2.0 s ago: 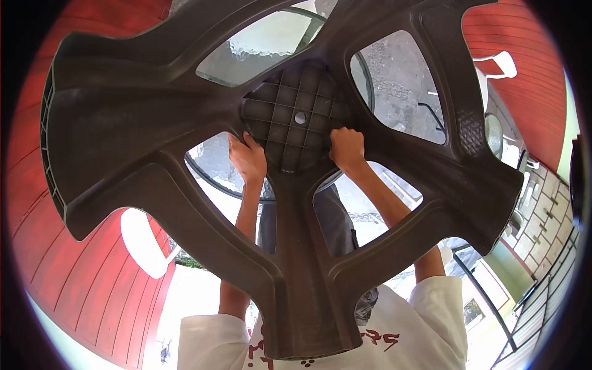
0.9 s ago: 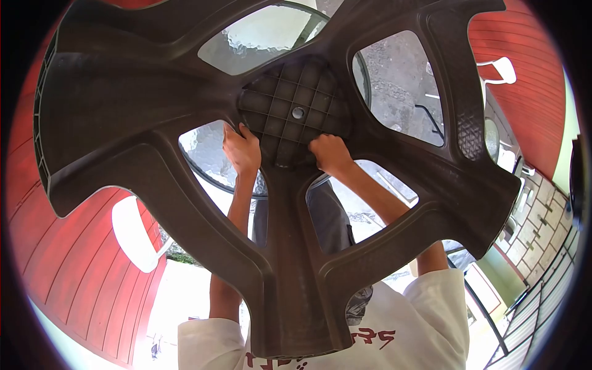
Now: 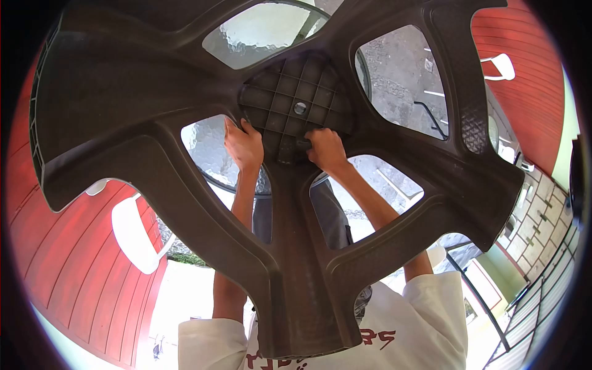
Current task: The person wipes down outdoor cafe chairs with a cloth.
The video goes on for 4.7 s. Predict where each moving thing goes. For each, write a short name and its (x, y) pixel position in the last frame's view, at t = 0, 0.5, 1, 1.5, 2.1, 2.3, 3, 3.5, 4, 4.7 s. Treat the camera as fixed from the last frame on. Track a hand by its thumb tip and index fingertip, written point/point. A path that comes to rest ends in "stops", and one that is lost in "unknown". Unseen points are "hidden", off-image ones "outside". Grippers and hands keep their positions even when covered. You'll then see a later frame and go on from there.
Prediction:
dark gray cloth: (303, 144) (310, 150) (283, 147) (283, 146) (284, 145) (284, 150) (271, 140) (272, 135) (268, 140) (267, 142)
left hand: (243, 121)/(232, 114) (242, 119)/(232, 112) (243, 121)/(233, 112) (242, 121)/(232, 113) (243, 120)/(232, 112) (243, 120)/(232, 113) (244, 123)/(239, 117) (256, 143)/(243, 134) (258, 144)/(243, 136) (261, 143)/(244, 140)
right hand: (314, 153)/(308, 141) (310, 145)/(313, 129) (289, 151)/(281, 140) (288, 159)/(285, 141) (285, 156)/(290, 136) (283, 162)/(289, 141) (276, 146)/(275, 135) (275, 144)/(278, 133) (273, 147)/(271, 137) (272, 150)/(276, 142)

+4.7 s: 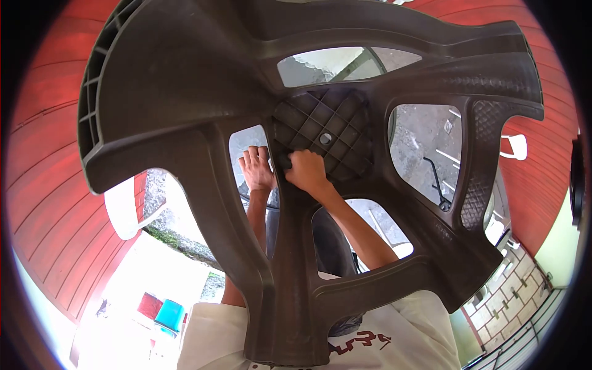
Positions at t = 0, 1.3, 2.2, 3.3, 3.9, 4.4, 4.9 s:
dark gray cloth: (286, 161) (289, 133) (305, 138) (305, 144) (309, 150) (320, 148) (315, 161)
right hand: (288, 169)/(294, 164) (283, 140)/(288, 134) (303, 137)/(307, 135) (299, 148)/(309, 141) (309, 157)/(313, 146) (318, 147)/(320, 145) (319, 166)/(316, 155)

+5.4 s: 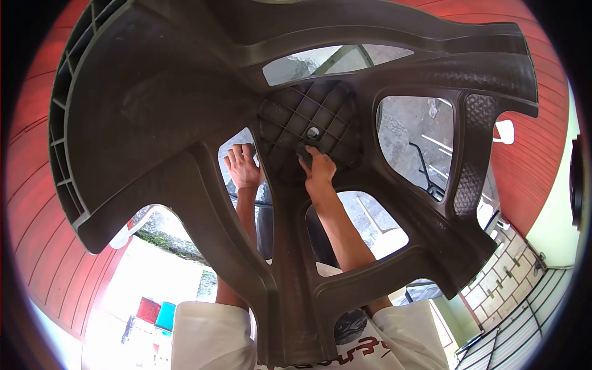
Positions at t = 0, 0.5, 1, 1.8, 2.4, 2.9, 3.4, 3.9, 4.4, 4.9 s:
dark gray cloth: (305, 154) (300, 154) (337, 158) (321, 162) (317, 157) (347, 142) (327, 148) (333, 141) (358, 131) (340, 129)
right hand: (308, 145)/(310, 149) (304, 158)/(305, 149) (331, 164)/(334, 153) (325, 154)/(326, 157) (317, 166)/(321, 155) (339, 146)/(345, 137) (332, 157)/(326, 143) (331, 144)/(337, 140) (355, 133)/(360, 126) (340, 135)/(341, 125)

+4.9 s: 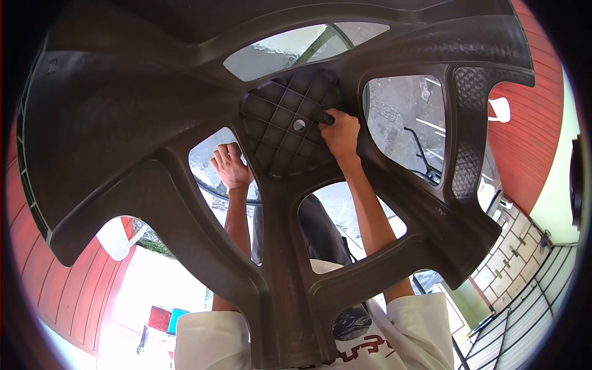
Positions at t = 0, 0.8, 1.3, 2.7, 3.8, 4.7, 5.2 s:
dark gray cloth: (326, 118) (324, 118) (345, 110) (307, 114) (292, 98) (284, 122) (280, 117)
right hand: (326, 124)/(327, 114) (327, 128)/(321, 116) (339, 113)/(345, 105) (311, 119)/(306, 109) (291, 101)/(295, 97) (292, 126)/(285, 116) (282, 121)/(281, 111)

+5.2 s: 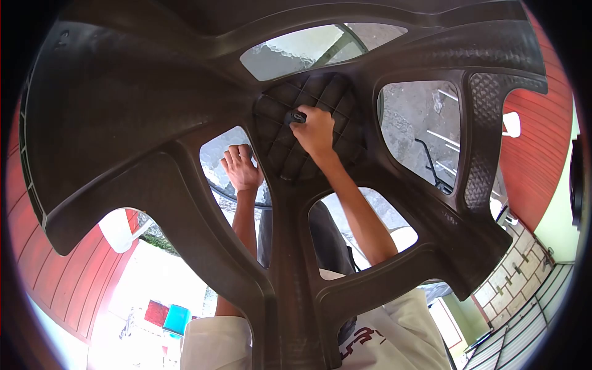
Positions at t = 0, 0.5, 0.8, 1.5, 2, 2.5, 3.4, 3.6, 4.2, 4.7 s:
dark brown plastic stool: (299, 153) (300, 151) (299, 154) (296, 154) (299, 149) (316, 153) (66, 247) (60, 283) (491, 131) (486, 99)
dark gray cloth: (295, 117) (297, 125) (290, 124) (302, 118) (318, 178) (349, 206) (312, 164) stops
left hand: (257, 153)/(246, 149) (261, 152)/(245, 149) (261, 152)/(247, 150) (254, 157)/(245, 155) (257, 158)/(244, 154) (273, 236)/(282, 241) unknown
right hand: (296, 122)/(296, 112) (305, 119)/(307, 121) (294, 131)/(294, 115) (306, 113)/(308, 109) (320, 177)/(316, 170) (350, 201)/(346, 198) (309, 175)/(325, 163) (313, 190)/(327, 174) (467, 228)/(457, 209) (519, 173)/(514, 161)

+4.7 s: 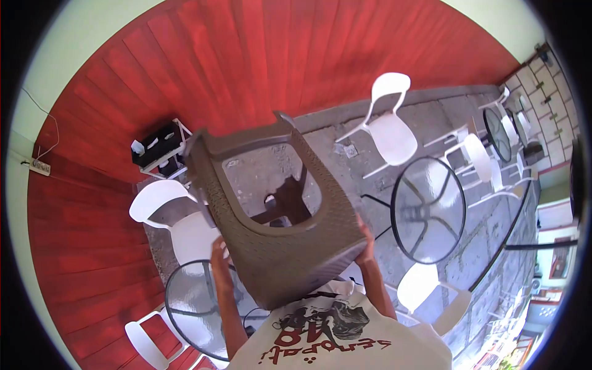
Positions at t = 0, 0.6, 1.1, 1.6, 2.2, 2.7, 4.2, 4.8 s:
dark brown plastic stool: (276, 213) (259, 161) (249, 148) (249, 144) (249, 144) (249, 144) (249, 144) hidden
left hand: (217, 246)/(224, 236) (215, 139)/(223, 143) (223, 130)/(220, 134) (242, 152)/(239, 156) (271, 124)/(273, 126) (270, 124)/(269, 129) (326, 109)/(324, 114) (404, 249)/(401, 252)
right hand: (357, 222)/(347, 214) (275, 121)/(272, 127) (252, 114)/(256, 118) (264, 152)/(267, 154) (297, 143)/(297, 147) (346, 140)/(344, 142) (340, 160)/(342, 160) (391, 311)/(392, 307)

